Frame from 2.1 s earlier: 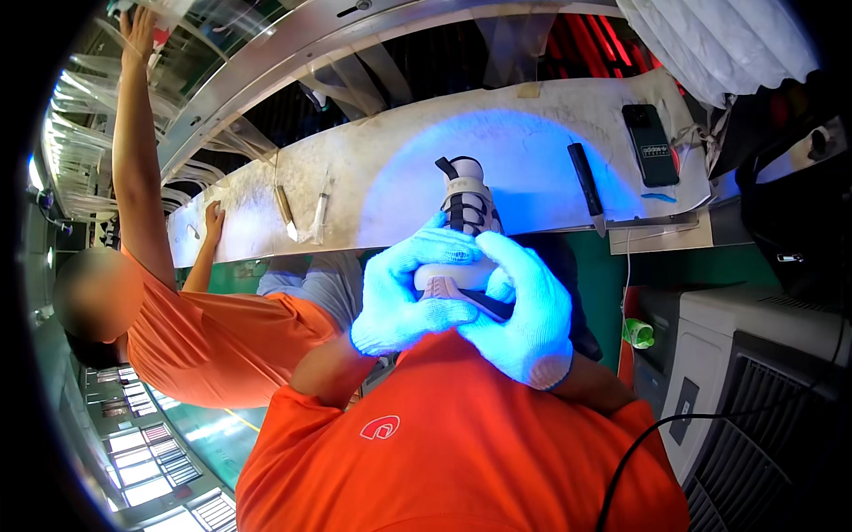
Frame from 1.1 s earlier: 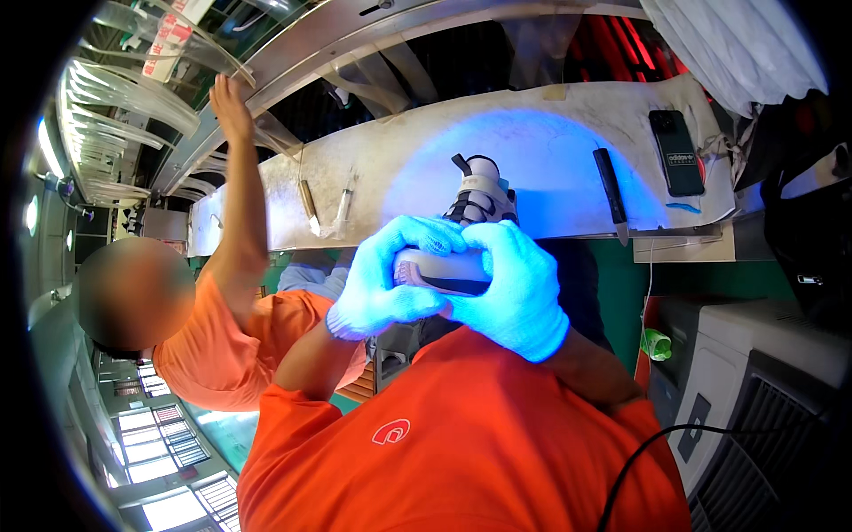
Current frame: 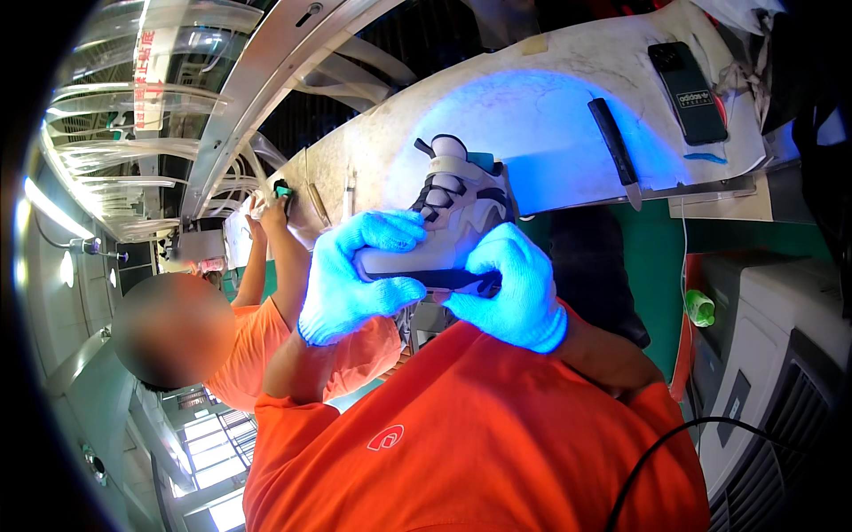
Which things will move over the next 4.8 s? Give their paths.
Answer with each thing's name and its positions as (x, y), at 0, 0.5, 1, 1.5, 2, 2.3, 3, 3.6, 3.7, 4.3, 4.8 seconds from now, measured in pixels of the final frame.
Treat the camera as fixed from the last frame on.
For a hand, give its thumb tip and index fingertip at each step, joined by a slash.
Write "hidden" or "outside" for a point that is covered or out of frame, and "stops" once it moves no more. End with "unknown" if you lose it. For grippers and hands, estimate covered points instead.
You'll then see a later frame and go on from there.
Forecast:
white, pink and black sneaker: (446, 229) (439, 218) (434, 201) (445, 203) (434, 198) (433, 197) (441, 200) (434, 196) (433, 195) (438, 191) (443, 185)
left hand: (421, 298)/(409, 248) (395, 292)/(391, 242) (418, 273)/(394, 217) (414, 267)/(393, 214) (403, 269)/(391, 214) (403, 255)/(383, 197) (418, 248)/(390, 200) (409, 251)/(384, 200) (408, 249)/(383, 200) (421, 242)/(393, 195) (426, 237)/(400, 187)
right hand: (446, 294)/(479, 270) (431, 291)/(455, 258) (411, 268)/(432, 202) (438, 278)/(471, 248) (434, 260)/(455, 203) (423, 255)/(441, 178) (454, 259)/(482, 232) (453, 245)/(477, 211) (453, 244)/(476, 200) (463, 246)/(486, 191) (468, 247)/(490, 180)

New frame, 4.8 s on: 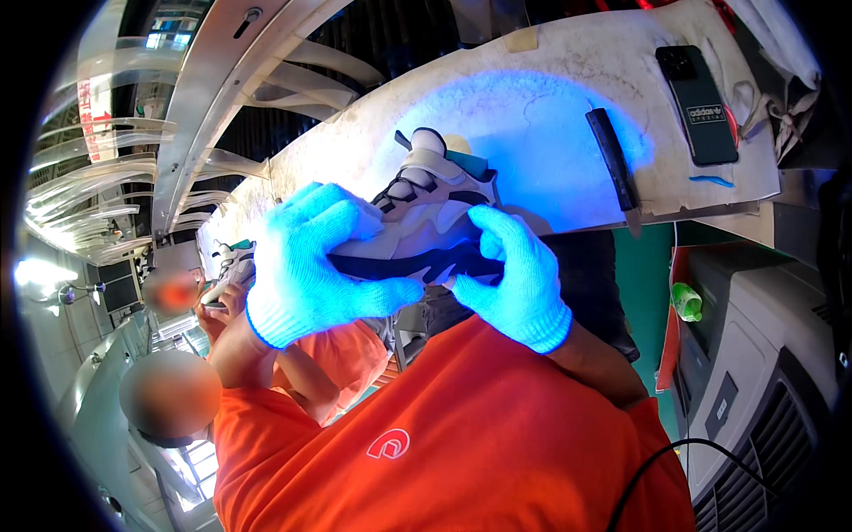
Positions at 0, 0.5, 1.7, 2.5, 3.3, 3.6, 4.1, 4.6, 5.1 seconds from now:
white, pink and black sneaker: (419, 221) (414, 225) (418, 210) (484, 228) (390, 312) (355, 305) (379, 299) (425, 300) (417, 297)
left hand: (405, 288)/(370, 235) (392, 288)/(359, 237) (436, 237)/(385, 206) (481, 312)/(473, 267) (422, 374)/(387, 352) (379, 375)/(344, 361) (395, 380)/(378, 376) (445, 393)/(428, 368) (447, 396)/(421, 368)
right hand: (451, 281)/(474, 210) (442, 280)/(459, 196) (419, 264)/(425, 194) (504, 278)/(512, 209) (390, 392)/(371, 328) (344, 405)/(342, 315) (388, 402)/(384, 329) (451, 397)/(445, 350) (447, 400)/(421, 376)

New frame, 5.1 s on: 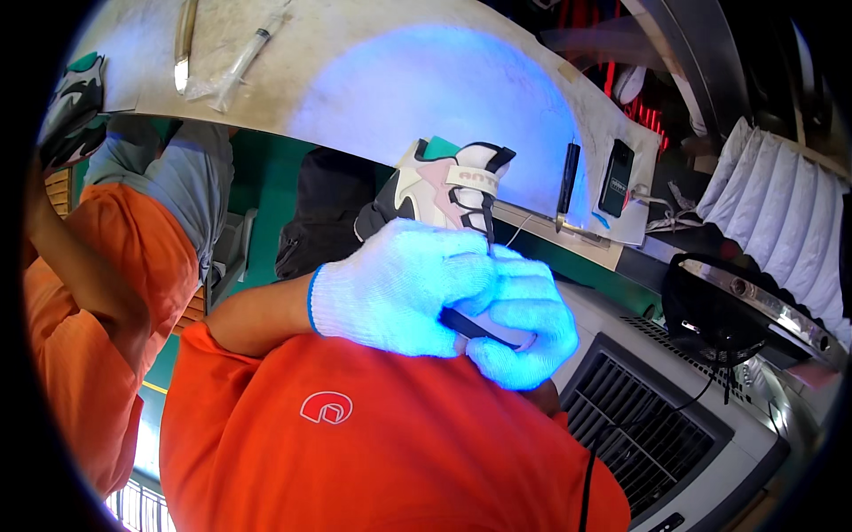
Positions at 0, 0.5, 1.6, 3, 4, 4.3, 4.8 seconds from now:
white, pink and black sneaker: (446, 219) (439, 223) (478, 170) (462, 162) (431, 137) (443, 173) (486, 170)
left hand: (464, 341)/(459, 307) (423, 306)/(424, 226) (514, 272)/(528, 228) (437, 210)/(446, 179) (472, 206)/(488, 176) (474, 128)/(482, 95) (440, 140)/(495, 86)
right hand: (458, 346)/(485, 314) (436, 346)/(462, 286) (486, 261)/(514, 203) (467, 225)/(502, 166) (474, 211)/(487, 155) (512, 184)/(529, 166) (569, 151)/(528, 148)

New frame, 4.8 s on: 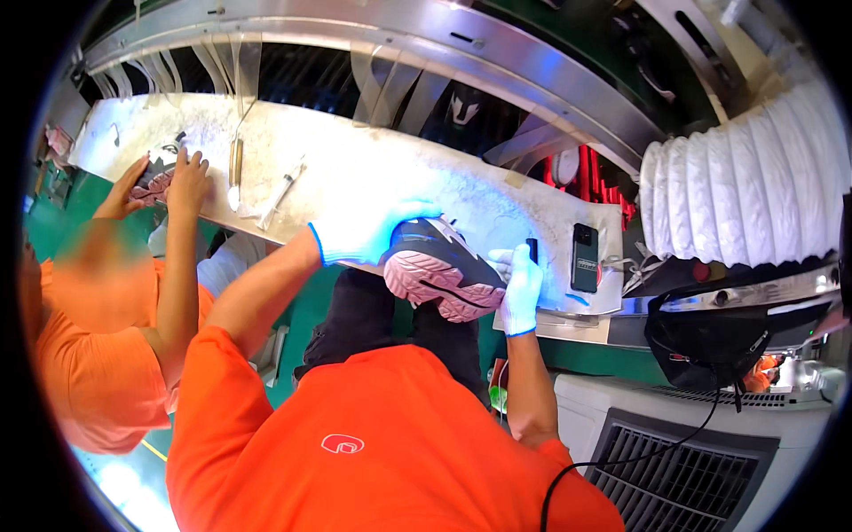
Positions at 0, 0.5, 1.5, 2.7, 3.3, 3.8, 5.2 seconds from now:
white, pink and black sneaker: (443, 269) (494, 239) (536, 250) (417, 331) (424, 333) (421, 327) (422, 323)
left hand: (409, 251)/(439, 207) (487, 269)/(474, 211) (501, 267)/(497, 202) (410, 377)/(386, 321) (401, 374)/(406, 350) (403, 371)/(404, 345) (420, 365)/(418, 288)
right hand: (522, 247)/(494, 254) (531, 228)/(503, 205) (576, 286)/(572, 230) (423, 377)/(436, 342) (423, 388)/(433, 353) (412, 378)/(432, 349) (424, 369)/(456, 333)

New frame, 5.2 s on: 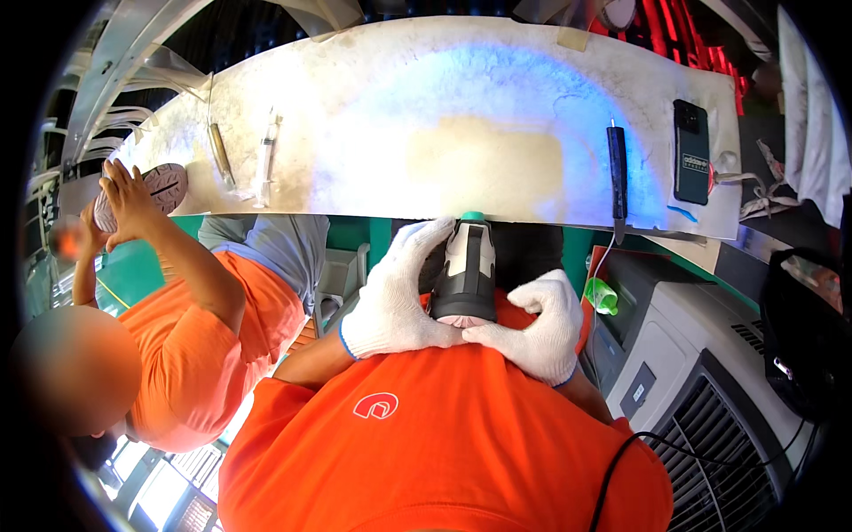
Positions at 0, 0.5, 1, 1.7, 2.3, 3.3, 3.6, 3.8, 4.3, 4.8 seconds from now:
white, pink and black sneaker: (466, 273) (501, 336) (523, 337) (534, 338) (448, 302) (417, 267) (417, 263) (420, 278) (429, 285) (433, 281)
black-handled knife: (618, 181) (618, 181) (618, 181) (618, 181) (618, 181) (494, 214) (512, 227) (498, 251) (518, 301) (512, 293)
left hand: (468, 327)/(452, 228) (483, 383)/(493, 314) (523, 392)/(500, 334) (533, 390)/(523, 352) (461, 386)/(398, 248) (419, 339)/(400, 227) (421, 337)/(402, 225) (430, 341)/(423, 239) (446, 345)/(443, 245) (450, 348)/(456, 243)
right hand: (475, 327)/(512, 282) (489, 393)/(544, 258) (500, 403)/(559, 290) (499, 392)/(565, 292) (477, 347)/(487, 278) (550, 86)/(524, 133) (571, 105)/(534, 152) (597, 111)/(555, 155) (629, 131)/(581, 197) (616, 122)/(563, 197)

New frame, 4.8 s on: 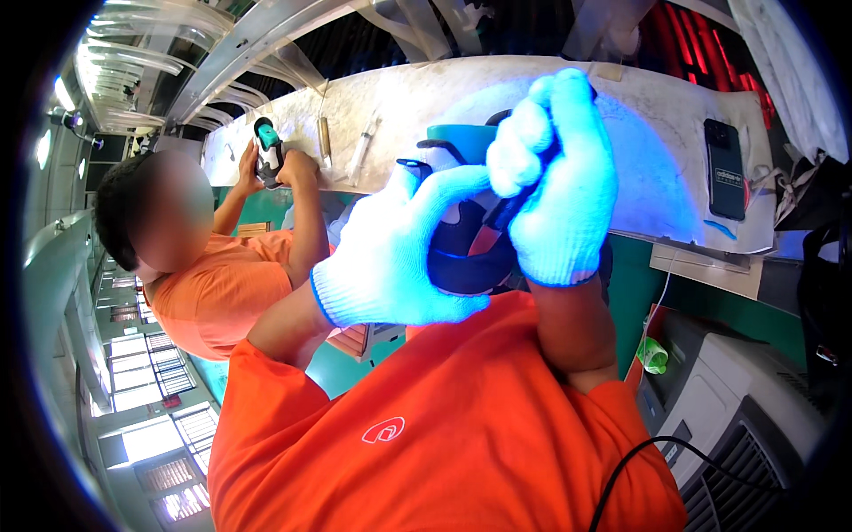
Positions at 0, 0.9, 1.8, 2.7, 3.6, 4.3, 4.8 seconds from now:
white, pink and black sneaker: (466, 215) (456, 220) (434, 231) (510, 198) (531, 182) (582, 185) (525, 168)
black-handled knife: (513, 196) (517, 194) (476, 205) hidden hidden (659, 193) (612, 160)
left hand: (473, 297)/(484, 179) (465, 293)/(465, 189) (456, 307)/(431, 215) (477, 248)/(479, 209) (505, 240)/(525, 187) (585, 223)/(610, 146) (466, 206)/(468, 142)
right hand: (574, 72)/(545, 122) (578, 88)/(550, 122) (505, 101)/(497, 137) (550, 264)/(587, 190) (559, 224)/(581, 167) (641, 152)/(637, 152) (572, 127)/(584, 133)

